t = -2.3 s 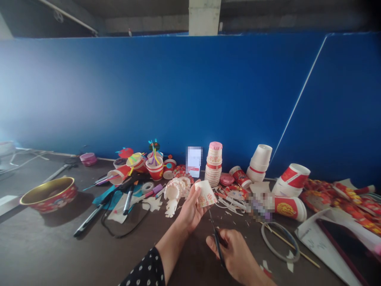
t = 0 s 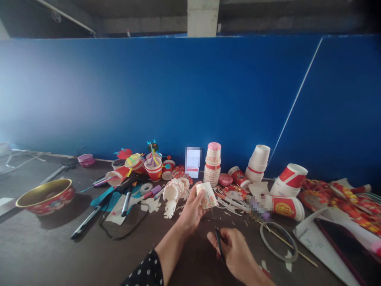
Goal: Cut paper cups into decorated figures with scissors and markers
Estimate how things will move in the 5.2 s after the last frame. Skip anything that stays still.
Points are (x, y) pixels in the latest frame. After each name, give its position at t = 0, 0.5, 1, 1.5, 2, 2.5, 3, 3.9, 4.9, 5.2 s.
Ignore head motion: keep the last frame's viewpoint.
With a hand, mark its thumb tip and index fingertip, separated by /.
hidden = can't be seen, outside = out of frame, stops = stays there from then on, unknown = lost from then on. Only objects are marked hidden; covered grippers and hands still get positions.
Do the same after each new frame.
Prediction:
left hand: (204, 190)/(203, 182) (208, 194)/(206, 183) (210, 195)/(208, 183) (209, 194)/(207, 183) (209, 194)/(207, 183) (209, 193)/(206, 182) (206, 193)/(209, 186) (203, 190)/(212, 191) (197, 188)/(203, 187) (197, 188)/(199, 184)

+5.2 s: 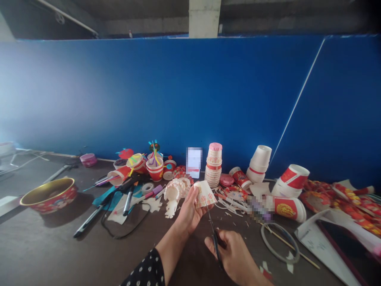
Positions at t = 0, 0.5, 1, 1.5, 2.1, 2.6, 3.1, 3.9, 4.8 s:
small white printed paper cup: (204, 194) (208, 197) (208, 197) (208, 197) (207, 196) (210, 199) (212, 201) stops
black-handled scissors: (214, 238) (215, 237) (217, 237) (217, 236) (217, 236) (219, 236) (220, 235) stops
left hand: (198, 188)/(200, 184) (203, 190)/(202, 183) (203, 190)/(203, 184) (203, 190)/(202, 184) (204, 190)/(202, 184) (207, 191)/(206, 186) (210, 193)/(208, 186) stops
right hand: (207, 238)/(219, 255) (208, 234)/(220, 251) (208, 234)/(221, 251) stops

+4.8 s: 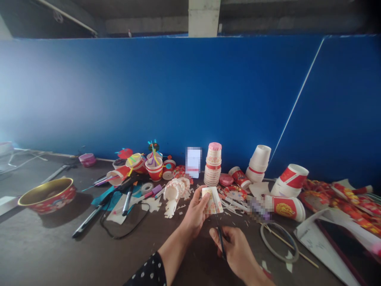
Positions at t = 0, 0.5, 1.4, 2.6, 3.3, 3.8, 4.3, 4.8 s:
small white printed paper cup: (212, 200) (212, 201) (212, 199) (204, 195) stops
left hand: (209, 193)/(208, 186) (210, 193)/(207, 186) (205, 193)/(206, 186) (198, 188)/(202, 186) (202, 189)/(203, 186) stops

